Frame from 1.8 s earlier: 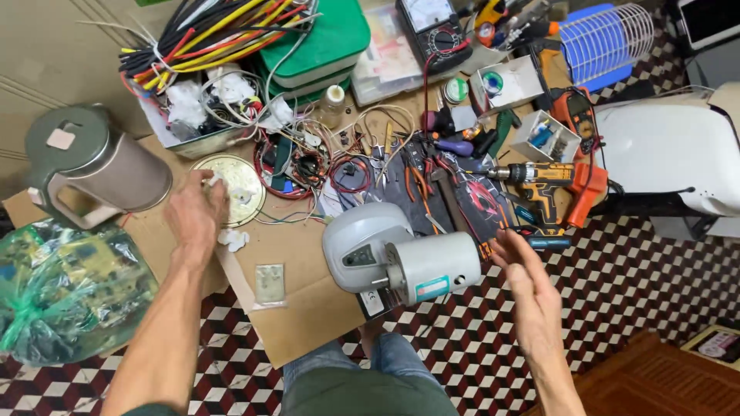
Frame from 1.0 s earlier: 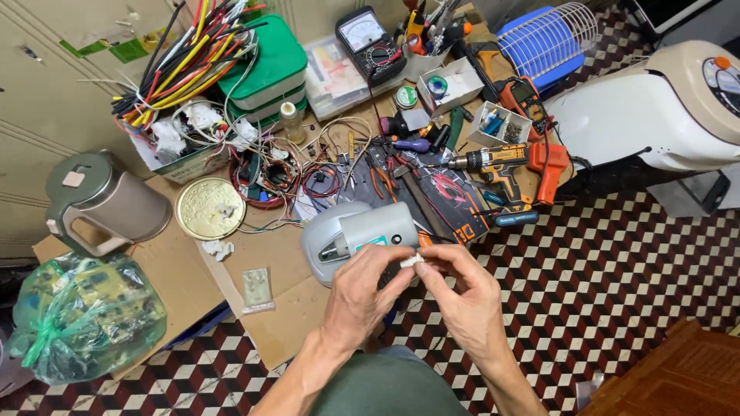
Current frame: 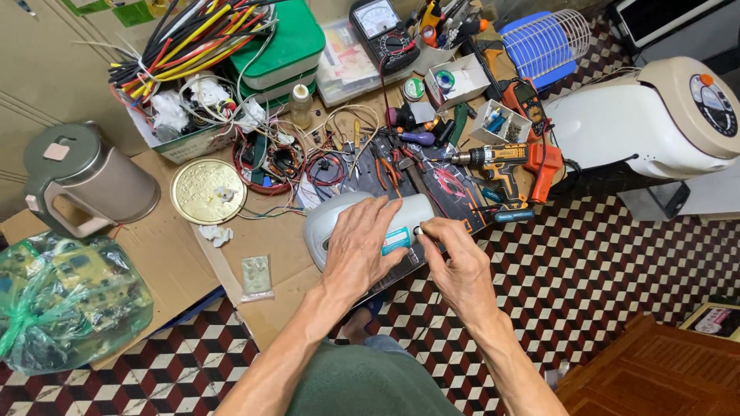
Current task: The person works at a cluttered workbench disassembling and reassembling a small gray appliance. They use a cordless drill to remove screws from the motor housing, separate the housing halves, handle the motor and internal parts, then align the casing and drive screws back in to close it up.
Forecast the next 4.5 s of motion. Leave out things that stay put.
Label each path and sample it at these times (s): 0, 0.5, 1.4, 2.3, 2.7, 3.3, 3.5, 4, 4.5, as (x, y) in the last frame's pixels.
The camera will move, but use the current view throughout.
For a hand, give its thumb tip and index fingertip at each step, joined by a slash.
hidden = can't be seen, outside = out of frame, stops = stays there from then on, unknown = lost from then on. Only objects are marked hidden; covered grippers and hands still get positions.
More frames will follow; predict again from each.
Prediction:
gray fan motor with base: (370, 229) (372, 229) (372, 227) (359, 234) (365, 237) (362, 239) stops
left hand: (399, 256)/(395, 200) (399, 265)/(398, 199) (400, 262)/(398, 198) (381, 249)/(403, 234) (380, 250)/(401, 231) (382, 253)/(403, 239) (368, 259)/(396, 249) (410, 260)/(394, 209) (406, 257)/(399, 209)
right hand: (421, 241)/(425, 226) (430, 226)/(421, 212) (430, 222)/(424, 211) (390, 182)/(405, 208) (391, 187)/(407, 207) (393, 187)/(411, 208) (437, 192)/(426, 193) (414, 250)/(415, 232) (418, 248)/(418, 229)

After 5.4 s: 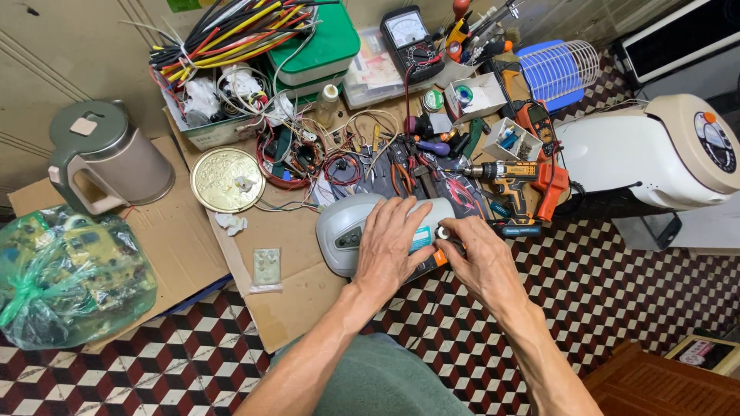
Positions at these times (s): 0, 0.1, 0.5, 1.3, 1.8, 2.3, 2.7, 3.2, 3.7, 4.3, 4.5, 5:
gray fan motor with base: (384, 231) (384, 230) (386, 230) (397, 221) (396, 220) (394, 222) (392, 222) (395, 225) (392, 227) (385, 226) (386, 227) (371, 232)
small white plastic knob: (443, 232) (442, 232) (443, 233) (427, 239) (421, 235) (419, 236) (418, 237) (419, 237) (418, 236) stops
left hand: (429, 252)/(427, 204) (430, 252)/(426, 204) (430, 251)/(427, 204) (443, 251)/(441, 224) (438, 248)/(438, 223) (437, 243)/(434, 227) (438, 245)/(436, 228) (443, 248)/(442, 230) (441, 247)/(439, 227) (437, 243)/(436, 226) (441, 242)/(440, 226) (333, 263)/(325, 257)
right hand: (439, 245)/(444, 223) (441, 243)/(446, 224) (445, 242)/(449, 224) (448, 237)/(435, 225) (449, 234)/(433, 221) (448, 234)/(434, 221) (448, 234)/(433, 221) (451, 237)/(434, 222) (449, 235)/(434, 219) (449, 230)/(430, 216) (449, 226)/(429, 212) (437, 280)/(426, 276)

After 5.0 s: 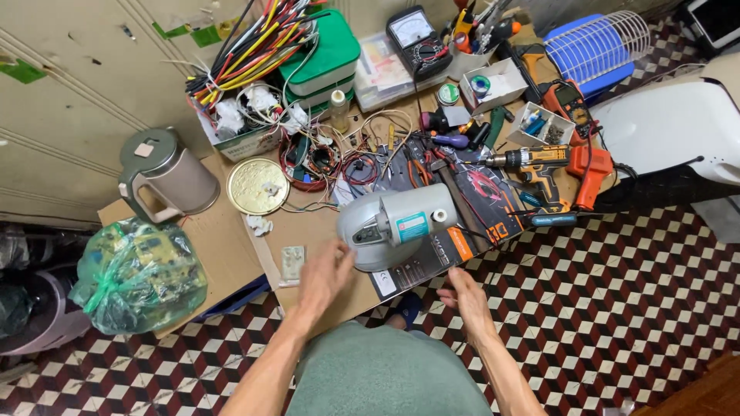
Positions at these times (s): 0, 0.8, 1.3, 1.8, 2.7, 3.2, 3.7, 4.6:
small white plastic knob: (439, 215) (439, 215) (439, 215) (439, 215) (435, 222) (435, 224) (431, 231) (431, 231)
left hand: (351, 255)/(344, 250) (378, 280)/(373, 259) (375, 283)/(373, 260) (375, 284)/(373, 260) (390, 281)/(377, 248) (410, 271)/(377, 230) (405, 268)/(369, 231) (391, 285)/(378, 265)
right hand: (458, 270)/(450, 268) (447, 293)/(447, 293) (445, 282)/(445, 280) (440, 285)/(439, 284) (445, 221)/(451, 198) (438, 222)/(447, 203) (468, 222)/(471, 207) (479, 244)/(480, 227)

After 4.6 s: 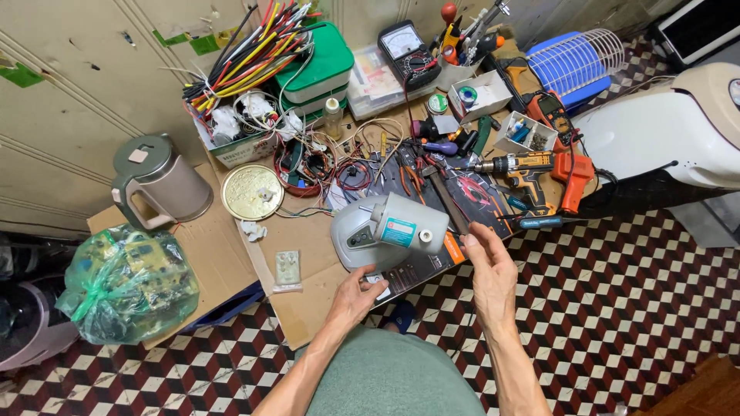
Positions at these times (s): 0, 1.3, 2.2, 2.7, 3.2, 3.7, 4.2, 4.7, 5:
gray fan motor with base: (386, 231) (386, 231) (386, 231) (386, 231) (386, 231) (386, 231) (386, 231) (388, 210) (386, 206)
left hand: (385, 283)/(372, 265) (364, 283)/(356, 261) (332, 229)/(327, 213) (317, 230)/(319, 214) (320, 239)/(324, 225) (323, 223)/(328, 207) (337, 204)/(338, 189) (403, 245)/(384, 176) (409, 242)/(378, 181)
right hand: (471, 239)/(472, 224) (452, 248)/(462, 232) (441, 214)/(445, 188) (446, 209)/(440, 182) (443, 202)/(439, 176) (448, 202)/(446, 176) (440, 206)/(444, 176) (415, 220)/(450, 180) (427, 216)/(444, 170)

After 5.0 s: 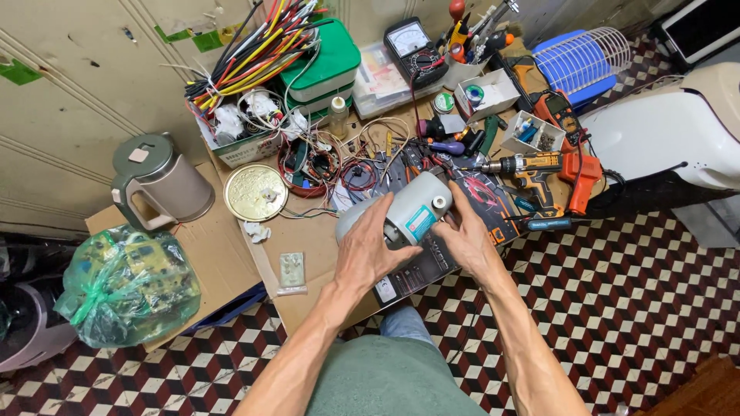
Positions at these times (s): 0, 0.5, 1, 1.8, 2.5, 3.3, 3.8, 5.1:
gray fan motor with base: (394, 217) (394, 232) stops
left hand: (419, 255)/(386, 192) (354, 203)/(340, 182) (342, 203)/(338, 187) (330, 218)/(333, 205) (328, 220)/(334, 209) (323, 213)/(332, 202) (324, 212)/(336, 200) (360, 210)/(363, 195)
right hand: (437, 227)/(453, 180) (453, 227)/(464, 189) (457, 232)/(464, 199) (460, 245)/(464, 217) (457, 249)/(461, 222) (465, 237)/(468, 214) (465, 222)/(466, 202) (443, 217)/(440, 187)

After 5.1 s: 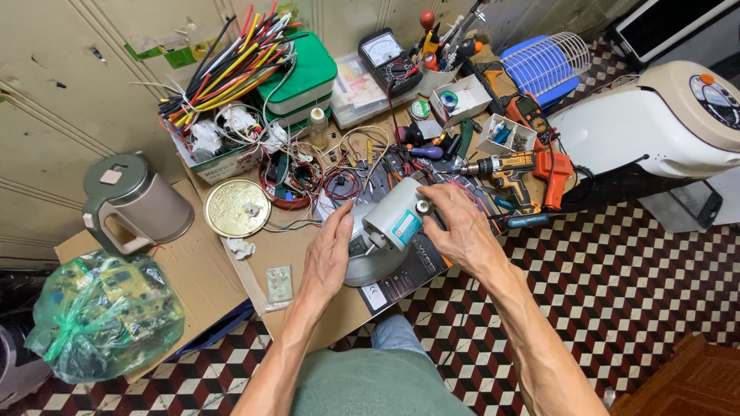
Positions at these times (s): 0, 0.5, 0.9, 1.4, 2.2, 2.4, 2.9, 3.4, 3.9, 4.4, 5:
left hand: (346, 218)/(348, 203) (350, 212)/(352, 197) (382, 222)/(367, 191) (411, 264)/(384, 184) (405, 257)/(388, 187) (399, 253)/(363, 186) (334, 280)/(328, 260) (349, 292)/(345, 256) (341, 290)/(335, 263) (335, 288)/(324, 275) (304, 318)/(313, 298)
right hand: (428, 219)/(423, 190) (423, 223)/(422, 192) (418, 226)/(422, 197) (417, 228)/(422, 202) (427, 225)/(430, 208) (443, 234)/(450, 192) (417, 284)/(430, 256) (420, 306)/(433, 278) (393, 298)/(400, 268) (361, 313)/(354, 281) (362, 331)/(348, 302)

